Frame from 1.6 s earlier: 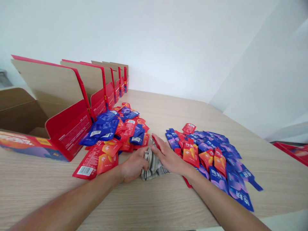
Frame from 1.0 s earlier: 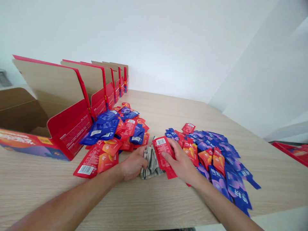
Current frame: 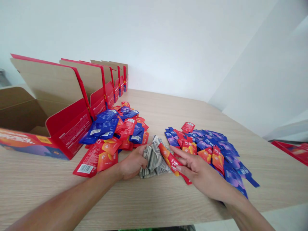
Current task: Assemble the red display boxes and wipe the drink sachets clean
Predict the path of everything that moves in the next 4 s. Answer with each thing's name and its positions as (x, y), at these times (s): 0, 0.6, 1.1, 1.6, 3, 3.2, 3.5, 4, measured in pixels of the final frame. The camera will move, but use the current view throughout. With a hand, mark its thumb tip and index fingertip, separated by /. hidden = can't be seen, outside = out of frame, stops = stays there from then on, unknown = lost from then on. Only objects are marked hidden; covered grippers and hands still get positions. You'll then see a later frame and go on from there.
grey striped cloth: (154, 160) (158, 158) (156, 158) (159, 156) (149, 163) (152, 161) stops
red drink sachet: (170, 160) (147, 120) (124, 116) stops
red drink sachet: (188, 127) (188, 127) (188, 127) hidden (153, 144) (157, 141) (160, 145) hidden
right hand: (175, 166)/(167, 146) (150, 121)/(152, 115) (142, 115)/(142, 114) unknown

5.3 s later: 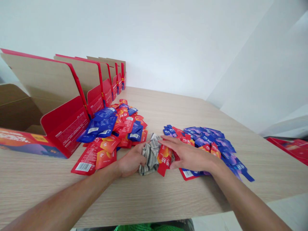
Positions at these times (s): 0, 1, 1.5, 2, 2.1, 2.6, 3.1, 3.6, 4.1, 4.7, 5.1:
grey striped cloth: (151, 156) (155, 156) (156, 155) (157, 154) (157, 155) (158, 155) (158, 155) (158, 154) (150, 159) stops
red drink sachet: (165, 157) (126, 109) (123, 114) stops
red drink sachet: (187, 172) (187, 172) (187, 172) (187, 172) (187, 172) (187, 172) (187, 172) (178, 155) (163, 152) (150, 143) (153, 149)
red drink sachet: (187, 148) (187, 148) (187, 148) (187, 148) (187, 148) (186, 145) (179, 132) stops
pile of mostly blue sachets: (212, 146) (212, 146) (212, 146) (212, 146) (203, 146) (207, 146) (197, 133) (200, 134) stops
right hand: (166, 162)/(157, 141) (126, 111)/(131, 114) (154, 117)/(154, 114) (205, 157)/(215, 134) (208, 171)/(219, 144) (202, 165)/(214, 150) (194, 146)/(204, 134) (183, 164)/(178, 154) (170, 147)/(167, 133) (151, 153)/(146, 137) (155, 154)/(149, 140)

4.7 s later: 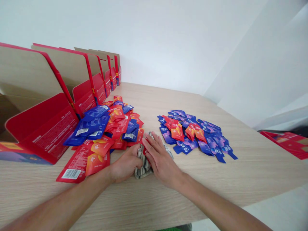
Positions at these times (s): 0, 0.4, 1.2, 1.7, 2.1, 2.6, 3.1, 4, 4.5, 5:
grey striped cloth: (144, 163) (145, 162) (153, 157) (146, 159) (150, 159) (153, 158) (147, 163) (153, 157) (145, 161) (143, 162)
red drink sachet: (146, 145) (149, 150) (179, 152) (157, 150) (163, 150) (172, 127) (111, 109) (112, 112) stops
red drink sachet: (177, 131) (177, 131) (177, 131) (177, 131) (177, 131) (177, 131) (177, 131) (175, 128) (153, 150) (145, 143)
left hand: (141, 169)/(152, 151) (142, 170)/(155, 148) (142, 171)/(157, 146) (141, 170)/(155, 148) (141, 172)/(156, 149) (141, 171)/(156, 150) (140, 171)/(156, 151) (141, 170)/(155, 146) (142, 170)/(155, 145) (141, 169)/(151, 151)
right hand: (147, 154)/(141, 138) (152, 155)/(145, 140) (179, 143)/(176, 130) (153, 163)/(154, 142) (166, 160)/(161, 157) (179, 128)/(179, 139) (114, 110)/(119, 110) (174, 127)/(175, 123) (158, 147)/(151, 136) (146, 157)/(142, 141)

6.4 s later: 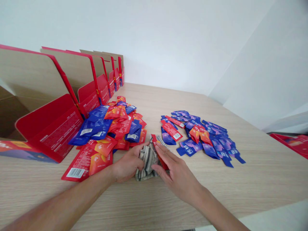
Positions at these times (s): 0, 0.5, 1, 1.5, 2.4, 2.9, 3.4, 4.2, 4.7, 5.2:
grey striped cloth: (148, 160) (152, 160) (156, 161) (150, 164) (157, 159) (149, 163) (148, 162) (156, 162) (148, 163) (152, 164)
red drink sachet: (160, 153) (175, 167) (151, 128) (107, 114) stops
red drink sachet: (172, 130) (172, 130) (172, 130) (172, 130) (171, 119) (156, 144) (153, 148) (177, 150) (157, 153) (168, 167)
left hand: (143, 172)/(158, 147) (143, 173)/(158, 148) (143, 172)/(157, 150) (142, 173)/(159, 150) (148, 170)/(156, 145) (153, 168)/(158, 146) (154, 169)/(156, 150) (153, 172)/(160, 150) stops
right hand: (153, 166)/(152, 146) (176, 160)/(165, 147) (155, 121)/(152, 118) (123, 111)/(119, 107) (177, 123)/(174, 119) (155, 148)/(152, 134) (153, 160)/(148, 143) (179, 151)/(177, 131) (155, 168)/(153, 148) (171, 170)/(160, 158)

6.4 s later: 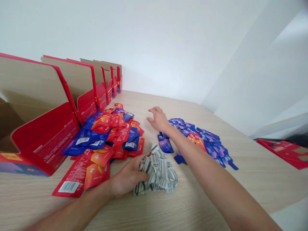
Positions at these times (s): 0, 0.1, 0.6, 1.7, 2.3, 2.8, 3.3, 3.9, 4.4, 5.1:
grey striped cloth: (157, 171) (159, 170) (160, 170) (151, 176) (151, 172) (154, 176) (149, 172) (157, 176) (148, 182) (158, 171)
blue drink sachet: hidden hidden (173, 121) (158, 159) (158, 157) (167, 160) (159, 164) (168, 154) (98, 117) (89, 124)
right hand: (148, 118)/(148, 111) (167, 118)/(169, 113) (168, 122)/(172, 118) (159, 160)/(157, 142) (158, 180)/(151, 158) (173, 160)/(165, 149) (155, 182)/(154, 159) (173, 140)/(160, 134) (106, 116)/(99, 114) (170, 129)/(172, 130)

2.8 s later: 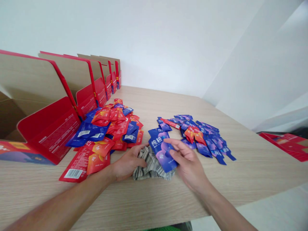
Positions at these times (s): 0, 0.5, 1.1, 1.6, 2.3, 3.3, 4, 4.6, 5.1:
grey striped cloth: (151, 164) (146, 161) (154, 164) (145, 170) (155, 160) (155, 159) (150, 162) stops
blue drink sachet: (163, 150) (156, 154) (161, 142) (98, 111) (89, 118) stops
red drink sachet: (171, 123) (171, 123) (171, 123) (171, 123) (167, 121) (174, 115) (156, 145) (163, 154) (165, 158)
left hand: (149, 169)/(158, 148) (147, 169)/(156, 147) (147, 170)/(158, 150) (146, 171)/(158, 152) (148, 167)/(155, 146) (148, 167)/(152, 145) (148, 167)/(153, 146) (147, 168)/(154, 146) (148, 168)/(156, 147)
right hand: (169, 149)/(162, 140) (152, 170)/(152, 150) (167, 130)/(156, 125) (105, 110)/(98, 108) (169, 123)/(171, 124) (178, 116)/(178, 120) (157, 158)/(153, 144) (177, 175)/(159, 156) (170, 154)/(163, 144)

